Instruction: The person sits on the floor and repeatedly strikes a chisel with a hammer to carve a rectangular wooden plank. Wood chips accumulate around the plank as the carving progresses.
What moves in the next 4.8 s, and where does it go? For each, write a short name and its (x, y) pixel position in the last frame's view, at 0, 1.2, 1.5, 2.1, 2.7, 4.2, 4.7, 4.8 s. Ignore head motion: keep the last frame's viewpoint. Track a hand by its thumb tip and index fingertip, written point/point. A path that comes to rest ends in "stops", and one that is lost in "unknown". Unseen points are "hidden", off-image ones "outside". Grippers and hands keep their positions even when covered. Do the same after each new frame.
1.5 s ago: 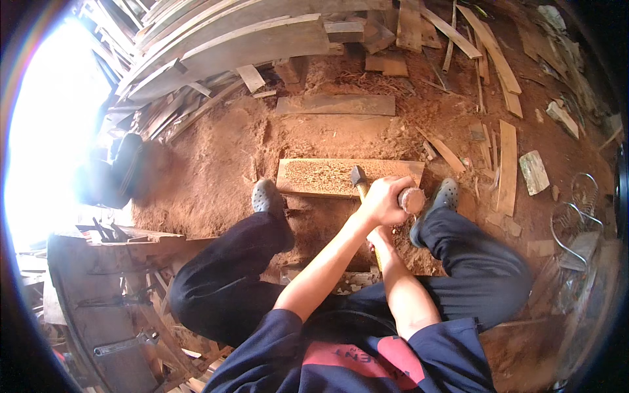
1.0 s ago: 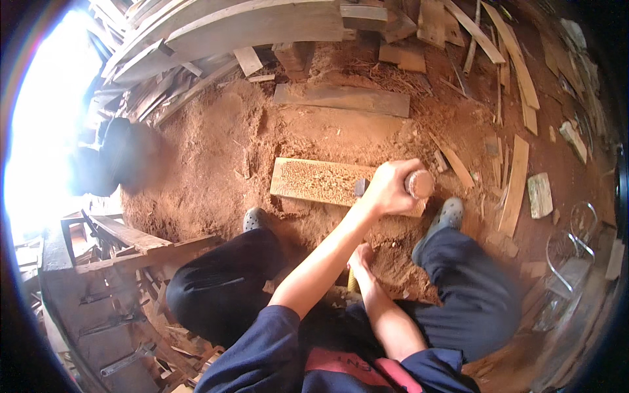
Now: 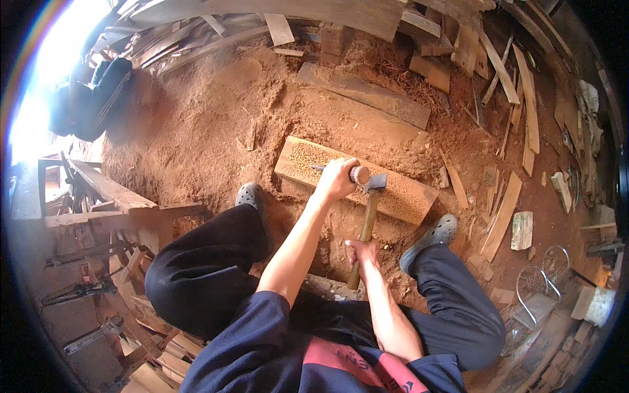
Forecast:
wooden-handled chisel: (344, 173) (339, 164) (343, 166) (341, 167) (339, 169) (283, 151) (377, 184) (361, 174)
hammer with yellow handle: (369, 221) (422, 217) (458, 242) (454, 231) (434, 228) (370, 231) stops
left hand: (356, 179)/(356, 169) (351, 166)/(346, 160) (353, 170)/(352, 162) (352, 170)/(350, 162) (350, 171)/(348, 165) (299, 149)/(294, 145) (394, 200)/(398, 187) (380, 184)/(381, 170)
right hand: (349, 241)/(357, 244) (376, 254)/(391, 247) (386, 246)/(406, 242) (390, 240)/(407, 236) (377, 241)/(392, 236) (348, 251)/(357, 249) stops

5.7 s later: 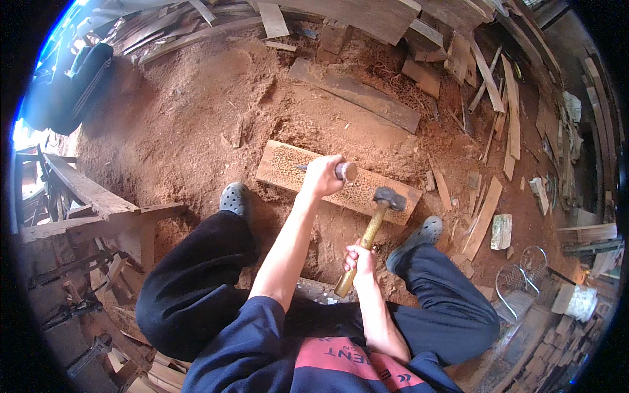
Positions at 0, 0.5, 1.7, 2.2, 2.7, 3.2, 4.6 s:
wooden-handled chisel: (329, 171) (326, 169) (328, 174) (325, 170) (320, 170) (251, 152) (328, 170)
hammer with yellow handle: (371, 231) (360, 216) (416, 235) (449, 232) (379, 227) (364, 232) (365, 231)
left hand: (343, 174)/(343, 165) (341, 171)/(338, 165) (343, 176)/(338, 169) (336, 175)/(336, 165) (332, 175)/(330, 167) (261, 144)/(248, 143) (344, 172)/(339, 164)
right hand: (350, 246)/(356, 247) (341, 250)/(350, 247) (369, 248)/(380, 246) (398, 237)/(413, 237) (357, 246)/(362, 244) (344, 247)/(352, 245) (346, 247)/(355, 248)

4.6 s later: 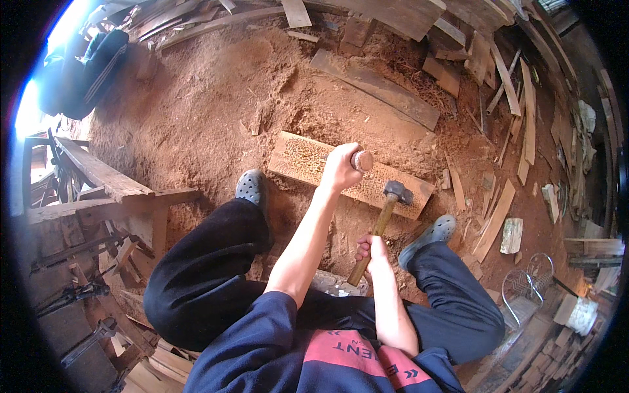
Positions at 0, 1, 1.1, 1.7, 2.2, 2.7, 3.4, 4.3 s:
hammer with yellow handle: (380, 225) (398, 209) (387, 207) (479, 230) (415, 208) (402, 205) (468, 224) (378, 225)
left hand: (364, 164)/(360, 156) (359, 155)/(356, 148) (359, 155)/(356, 148) (357, 157)/(356, 149) (354, 156)/(352, 149) (357, 159)/(353, 151) (355, 158)/(348, 153) (355, 153)/(348, 152)
right hand: (361, 239)/(369, 241) (375, 238)/(380, 239) (366, 240)/(373, 240) (424, 238)/(440, 238) (384, 241)/(391, 239) (374, 235)/(383, 230) (418, 231)/(433, 232) (362, 242)/(364, 244)

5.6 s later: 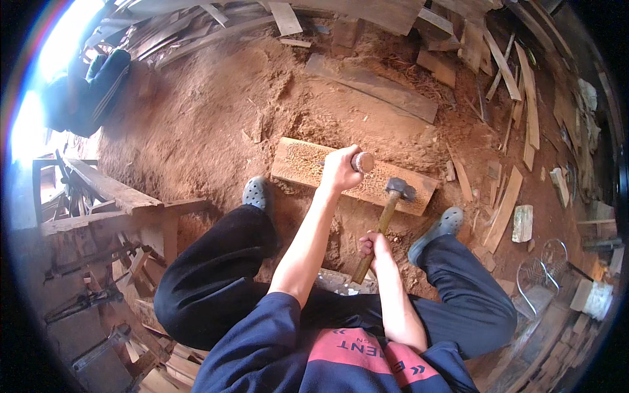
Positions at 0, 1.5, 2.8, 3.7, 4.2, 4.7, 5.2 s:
wooden-handled chisel: (349, 163) (335, 160) (333, 164) (332, 163) (333, 165) (326, 157) (287, 152)
hammer with yellow handle: (383, 223) (425, 206) (454, 207) (376, 200) (382, 219) stops
left hand: (363, 165)/(359, 156) (352, 160)/(344, 156) (351, 163)/(341, 161) (350, 163)/(341, 160) (348, 166)/(343, 160) (341, 166)/(337, 153) (295, 150)/(287, 143)
right hand: (362, 239)/(371, 238) (392, 234)/(404, 233) (411, 227)/(422, 227) (372, 229)/(378, 227) (366, 236)/(371, 237) (363, 237)/(367, 238) (359, 240)/(366, 235)

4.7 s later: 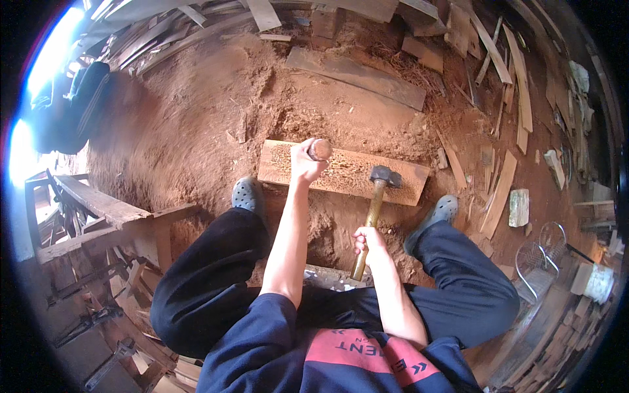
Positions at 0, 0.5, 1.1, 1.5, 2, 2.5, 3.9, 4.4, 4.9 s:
wooden-handled chisel: (313, 153) (271, 151) (272, 151) (273, 144) (314, 157) (272, 148) (327, 153) (347, 162) (354, 168)
hammer with yellow handle: (372, 213) (371, 215) (368, 213) (370, 214) (368, 211) (370, 215) (377, 215) (394, 218) (391, 204)
left hand: (328, 162)/(324, 148) (280, 148)/(272, 141) (284, 147)/(275, 141) (280, 138)/(274, 134) (322, 160)/(323, 155) (282, 139)/(272, 137) (353, 150)/(340, 150) (373, 167)/(359, 161) (379, 174)/(372, 158)
right hand: (356, 232)/(360, 233) (352, 235)/(359, 230) (346, 230)/(354, 231) (351, 231)/(358, 230) (349, 228)/(350, 229) (350, 229)/(357, 231) (379, 221)/(367, 219) (373, 247)/(381, 243) (391, 252)/(400, 244)

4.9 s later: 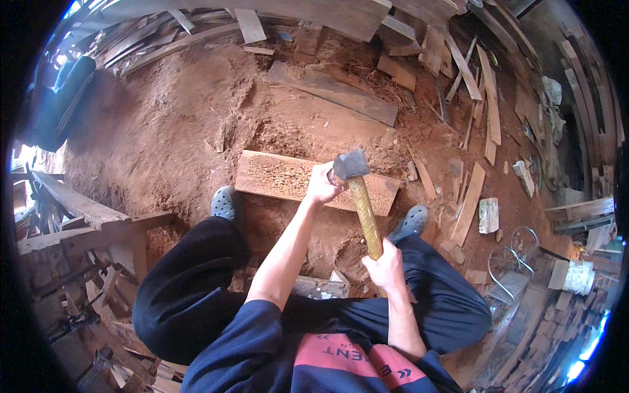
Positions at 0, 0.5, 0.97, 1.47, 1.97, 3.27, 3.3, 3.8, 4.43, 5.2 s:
wooden-handled chisel: (329, 178) (334, 179) (328, 184) (337, 183) (334, 186) (333, 191) (333, 191) (331, 183) (335, 186) (349, 196)
hammer with yellow handle: (366, 211) (426, 220) (353, 218) (432, 249) (477, 246) (368, 237) (367, 237) (362, 237) stops
left hand: (353, 184)/(347, 169) (350, 185)/(345, 177) (350, 186)/(347, 175) (351, 188)/(347, 179) (346, 193)/(345, 183) (344, 198)/(344, 189) (344, 199)/(344, 189) (343, 189)/(343, 181) (347, 188)/(345, 181) (360, 206)/(357, 194)
right hand: (367, 256)/(375, 250) (382, 257)/(392, 258) (357, 259)/(362, 249) (370, 264)/(382, 265) (393, 264)/(409, 266) (347, 263)/(355, 258) (346, 262)/(355, 257) (341, 257)/(349, 260) (339, 260)/(346, 259) (338, 255)/(345, 258)

